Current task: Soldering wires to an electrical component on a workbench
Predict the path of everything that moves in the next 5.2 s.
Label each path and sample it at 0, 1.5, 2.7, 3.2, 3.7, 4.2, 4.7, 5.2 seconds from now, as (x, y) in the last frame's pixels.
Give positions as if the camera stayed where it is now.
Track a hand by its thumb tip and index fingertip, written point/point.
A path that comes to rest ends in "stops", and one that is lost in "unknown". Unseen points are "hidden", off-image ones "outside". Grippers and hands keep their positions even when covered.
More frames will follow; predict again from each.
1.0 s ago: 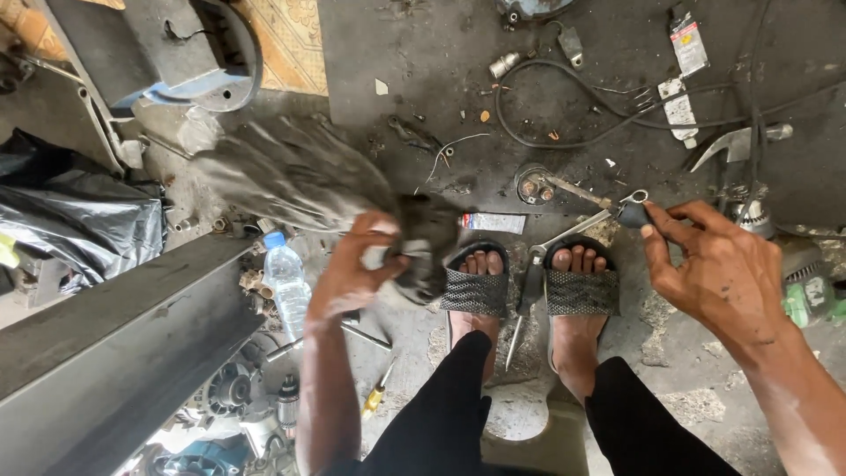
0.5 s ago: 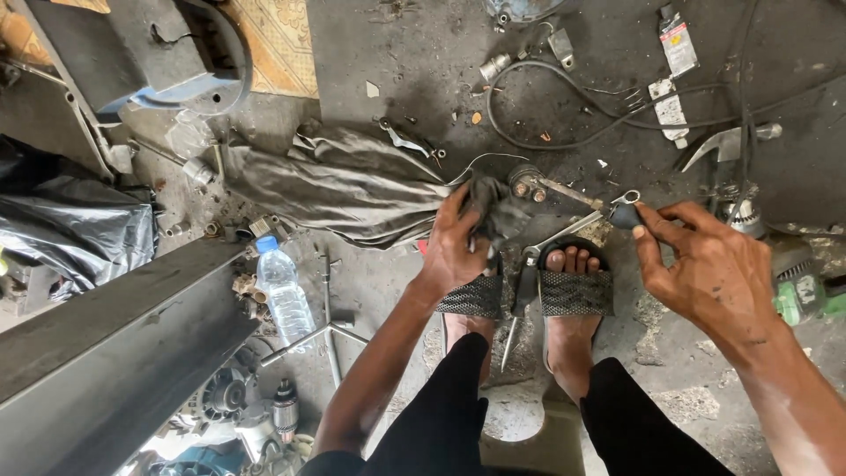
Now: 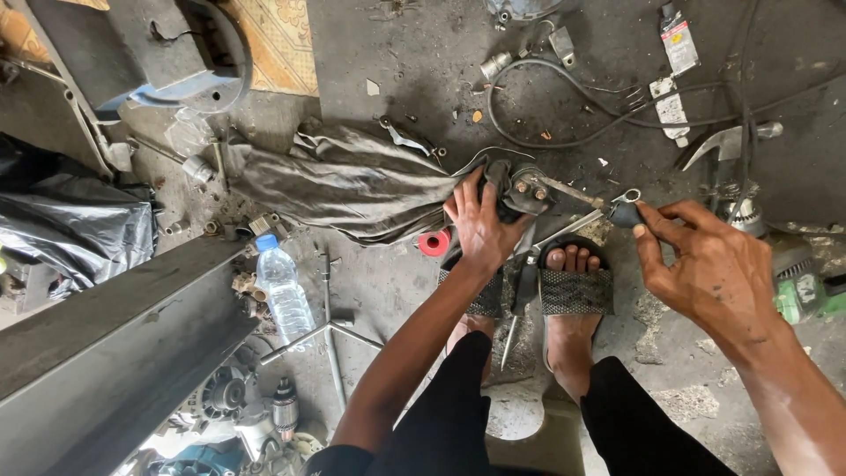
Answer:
soldering iron with black handle: (624, 216) (627, 214) (626, 210) (631, 201) stops
right hand: (649, 235)/(647, 209) (648, 232)/(652, 212) (648, 227)/(650, 198) (650, 215)/(646, 191) stops

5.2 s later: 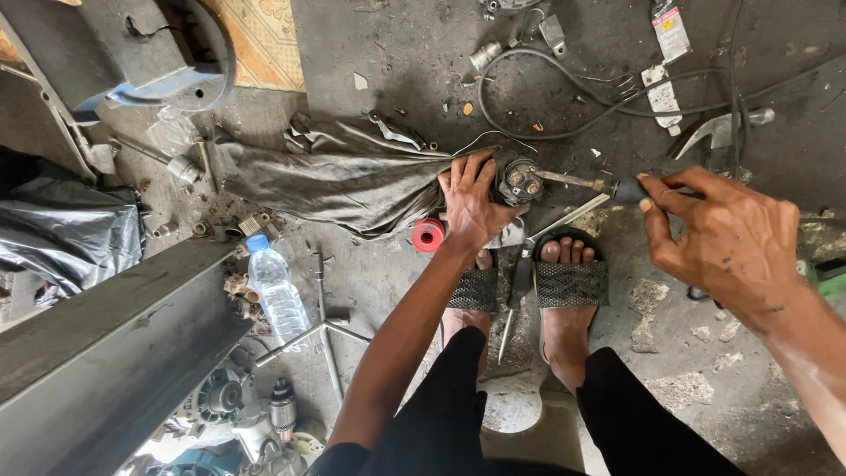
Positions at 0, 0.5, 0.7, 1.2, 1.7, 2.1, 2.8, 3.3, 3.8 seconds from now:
left hand: (531, 208)/(499, 166) (531, 208)/(500, 167) (530, 208)/(500, 165) (530, 207)/(501, 164) (510, 218)/(503, 155) (502, 207)/(493, 162) (532, 206)/(498, 164) stops

